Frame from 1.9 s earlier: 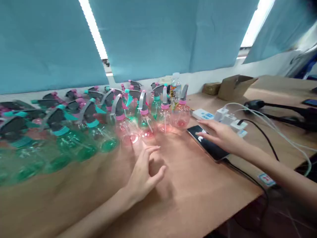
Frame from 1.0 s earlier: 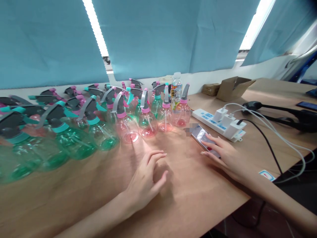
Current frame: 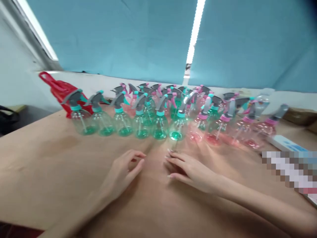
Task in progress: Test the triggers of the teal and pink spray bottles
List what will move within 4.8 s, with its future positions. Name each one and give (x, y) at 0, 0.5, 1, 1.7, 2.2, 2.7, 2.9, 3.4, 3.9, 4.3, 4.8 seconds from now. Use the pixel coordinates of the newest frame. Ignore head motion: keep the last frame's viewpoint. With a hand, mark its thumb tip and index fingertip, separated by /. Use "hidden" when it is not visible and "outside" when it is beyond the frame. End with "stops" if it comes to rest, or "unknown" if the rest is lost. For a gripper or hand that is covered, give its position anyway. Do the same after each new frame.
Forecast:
teal spray bottle with grey head: (82, 117) (82, 117) (81, 122) (84, 160) (154, 164) (205, 164) (205, 161) (196, 147) stops
left hand: (141, 160)/(144, 159) (70, 127)/(62, 124) (85, 117)/(80, 115) (94, 155)/(85, 144) (163, 165)/(152, 148) (225, 149)/(214, 138) (223, 143)/(218, 136) (205, 131)/(205, 126) (205, 132)/(205, 125) (204, 133)/(204, 125) (200, 136)/(205, 127)
right hand: (170, 178)/(164, 160) (109, 177)/(110, 160) (94, 179)/(97, 161) (96, 191)/(106, 149) (148, 193)/(152, 148) (199, 197)/(197, 143) (211, 190)/(200, 147) (206, 159)/(199, 155) (204, 160)/(196, 153) stops

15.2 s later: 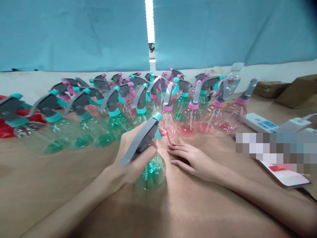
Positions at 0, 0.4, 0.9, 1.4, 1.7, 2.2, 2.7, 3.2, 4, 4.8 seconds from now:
teal spray bottle with grey head: (150, 155) (150, 155) (151, 154) (151, 154) (151, 154) (149, 156) (148, 157) (150, 156) (150, 158) (129, 181)
right hand: (173, 162)/(167, 154) (173, 162)/(166, 154) (173, 162)/(167, 155) (173, 162)/(166, 155) (173, 162)/(166, 155) (173, 162)/(166, 155) (173, 162)/(167, 154) (173, 162)/(167, 154) (173, 162)/(166, 155) (157, 157)/(158, 156)

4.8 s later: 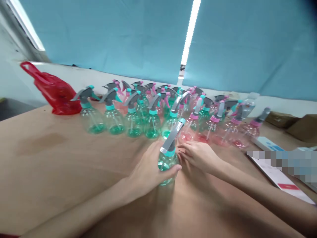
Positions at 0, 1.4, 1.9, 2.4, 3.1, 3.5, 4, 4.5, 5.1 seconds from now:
teal spray bottle with grey head: (168, 159) hidden hidden (67, 113) stops
teal spray bottle with grey head: (91, 115) (91, 115) (91, 115) (87, 122) (131, 166) (176, 157) (187, 150) (185, 150) (184, 148)
right hand: (180, 152)/(179, 152) (71, 118)/(83, 120) (78, 122)/(84, 119) (70, 121)/(84, 119) (128, 177)/(139, 169) (186, 168)/(182, 155) (183, 155)/(175, 153) stops

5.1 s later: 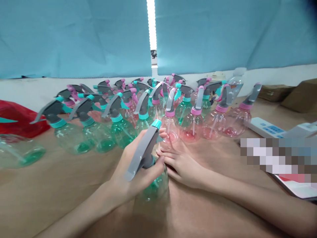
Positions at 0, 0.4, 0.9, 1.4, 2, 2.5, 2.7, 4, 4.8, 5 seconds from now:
teal spray bottle with grey head: (151, 169) (147, 168) (149, 168) (148, 167) (147, 168) (144, 170) (143, 167) (143, 160) stops
left hand: (164, 156)/(164, 140) (157, 155)/(161, 136) (157, 155)/(162, 136) (157, 153)/(160, 143) (156, 152)/(160, 141) (151, 156)/(154, 151) (150, 154)/(156, 142) (150, 148)/(157, 129) (151, 146)/(154, 127) (152, 146)/(155, 128)
right hand: (163, 167)/(155, 164) (164, 170)/(157, 159) (171, 174)/(165, 161) stops

